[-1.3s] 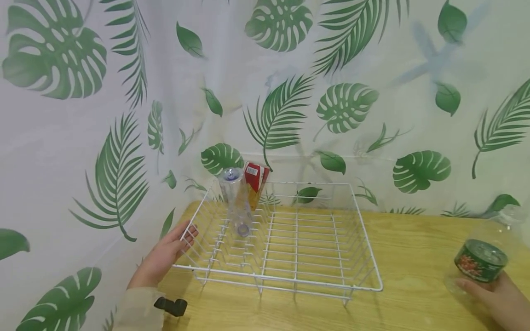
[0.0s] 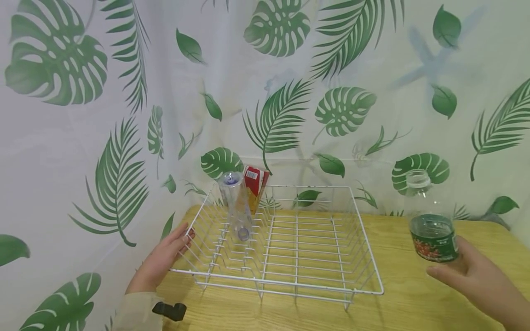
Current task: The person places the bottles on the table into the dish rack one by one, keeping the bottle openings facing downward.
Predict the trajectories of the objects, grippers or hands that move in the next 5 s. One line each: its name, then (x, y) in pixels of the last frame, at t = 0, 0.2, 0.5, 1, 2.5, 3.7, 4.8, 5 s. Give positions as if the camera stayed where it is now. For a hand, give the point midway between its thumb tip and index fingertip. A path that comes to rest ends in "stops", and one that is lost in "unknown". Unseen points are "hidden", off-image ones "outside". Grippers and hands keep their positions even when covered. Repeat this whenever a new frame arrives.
clear plastic bottle with green label: (431, 232) (417, 231) (396, 235) (352, 267) (308, 312) (303, 302) (322, 297) (326, 303)
left hand: (203, 224) (202, 222) (201, 217) (230, 223) (308, 299) (304, 294) (319, 291) (322, 293)
right hand: (422, 238) (412, 238) (398, 242) (368, 266) (325, 299) (334, 288) (352, 267) (350, 270)

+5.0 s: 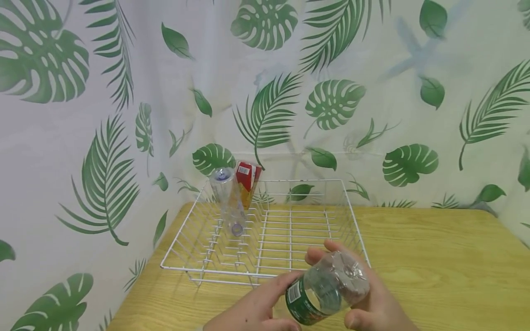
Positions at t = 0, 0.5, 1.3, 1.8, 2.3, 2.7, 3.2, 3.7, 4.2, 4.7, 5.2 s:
clear plastic bottle with green label: (316, 294) (320, 302) (336, 286) (345, 278) (351, 273) (352, 267) (332, 236) (277, 216) (241, 212) (229, 221) (224, 223)
left hand: (313, 285) (323, 290) (268, 244) (213, 219) (198, 221) (196, 225) stops
right hand: (338, 262) (331, 276) (349, 263) (360, 249) (368, 246) (369, 240) (350, 211) (292, 193) (255, 185) (237, 193) (230, 195)

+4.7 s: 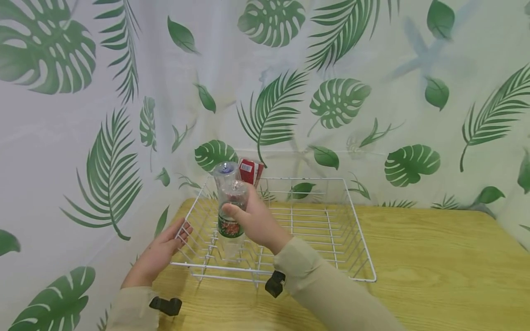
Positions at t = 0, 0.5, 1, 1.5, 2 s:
right hand: (240, 190) (234, 192) (239, 198) (246, 194) (262, 187)

